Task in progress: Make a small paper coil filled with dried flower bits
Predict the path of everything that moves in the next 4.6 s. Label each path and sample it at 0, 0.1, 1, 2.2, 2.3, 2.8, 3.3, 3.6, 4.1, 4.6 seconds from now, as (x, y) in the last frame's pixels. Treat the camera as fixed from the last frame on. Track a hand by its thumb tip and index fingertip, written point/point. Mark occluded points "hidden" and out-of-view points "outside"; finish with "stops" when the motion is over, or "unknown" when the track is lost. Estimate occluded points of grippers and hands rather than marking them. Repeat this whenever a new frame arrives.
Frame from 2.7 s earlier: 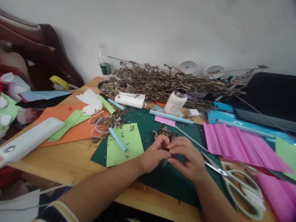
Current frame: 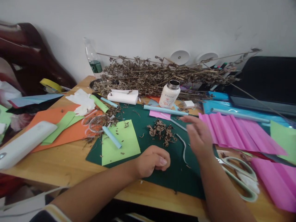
light blue rolled paper tube: hidden hidden (152, 151) (139, 127) (131, 121) (152, 140) (136, 124) (124, 114) (151, 137) (133, 122)
pinch of dried flower bits: hidden hidden hidden hidden hidden hidden hidden hidden (164, 139) (177, 135)
left hand: (165, 163)/(163, 172) (170, 170)/(166, 176) (156, 146)/(159, 153) (149, 124)/(146, 129) (143, 119)/(141, 124) (158, 141)/(160, 142) (141, 122)/(141, 123) (128, 114)/(128, 108) (159, 140)/(160, 139) (143, 120)/(143, 123)
right hand: (187, 126)/(182, 117) (171, 129)/(170, 122) (175, 128)/(175, 129) (165, 137)/(166, 142) (167, 135)/(166, 139) (161, 141)/(163, 144) (165, 137)/(165, 141) (165, 136)/(160, 133) (162, 139)/(160, 138) (169, 134)/(169, 136)

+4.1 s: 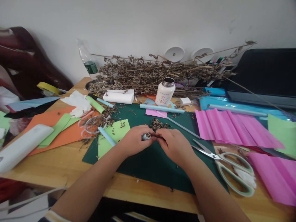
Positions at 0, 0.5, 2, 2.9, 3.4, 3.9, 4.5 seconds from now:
light blue rolled paper tube: (146, 136) (128, 121) (126, 119) (156, 150) (158, 152) (156, 152) (159, 152)
pinch of dried flower bits: (160, 137) (172, 133) (176, 135) (175, 133) hidden hidden (157, 149)
left hand: (154, 139)/(156, 138) (138, 120)/(137, 123) (134, 116)/(131, 118) (169, 152)/(169, 151) (167, 161)/(166, 155) (170, 159)/(171, 149) (172, 162)/(168, 153)
right hand: (157, 137)/(156, 137) (164, 132)/(164, 134) (176, 121)/(173, 133) (174, 130)/(177, 128) (166, 137)/(163, 138) (159, 149)/(157, 152) (161, 149)/(160, 149)

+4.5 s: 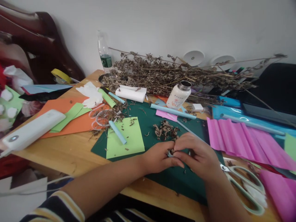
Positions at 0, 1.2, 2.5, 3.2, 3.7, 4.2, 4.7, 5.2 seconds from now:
left hand: (185, 166)/(179, 156) (185, 163)/(181, 156) (184, 163)/(178, 155) (186, 168)/(180, 160) (186, 168)/(180, 158) (185, 165)/(180, 158) (186, 170)/(182, 163) (183, 160)/(173, 157)
right hand: (176, 151)/(176, 151) (176, 150)/(173, 150) (174, 151)/(174, 148) (177, 154)/(177, 158) (178, 153)/(174, 156) (179, 156)/(173, 155) (178, 153)/(177, 154) (182, 160)/(173, 156)

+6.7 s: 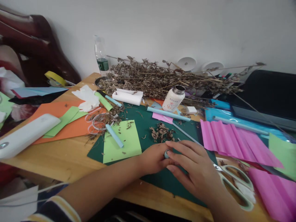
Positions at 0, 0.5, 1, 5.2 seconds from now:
long translucent glue stick: (187, 134) (187, 134) (187, 134) (201, 157)
left hand: (177, 161)/(179, 153) (169, 153)/(165, 165) (171, 156)/(163, 166) unknown
right hand: (172, 164)/(168, 156) (205, 136)/(197, 128) (192, 129)/(192, 131) (225, 157)/(201, 172)

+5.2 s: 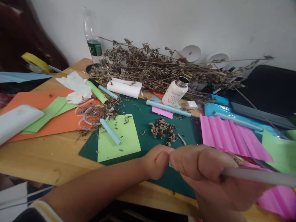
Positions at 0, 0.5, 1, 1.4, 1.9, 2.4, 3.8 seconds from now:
long translucent glue stick: (247, 175) (228, 158) outside (258, 170) (252, 170) (244, 173) outside
right hand: (274, 171)/(221, 181) (254, 162)/(210, 174) (294, 179)/(248, 194) (291, 164)/(226, 179) (275, 170)/(221, 183) (263, 174)/(215, 183) unknown

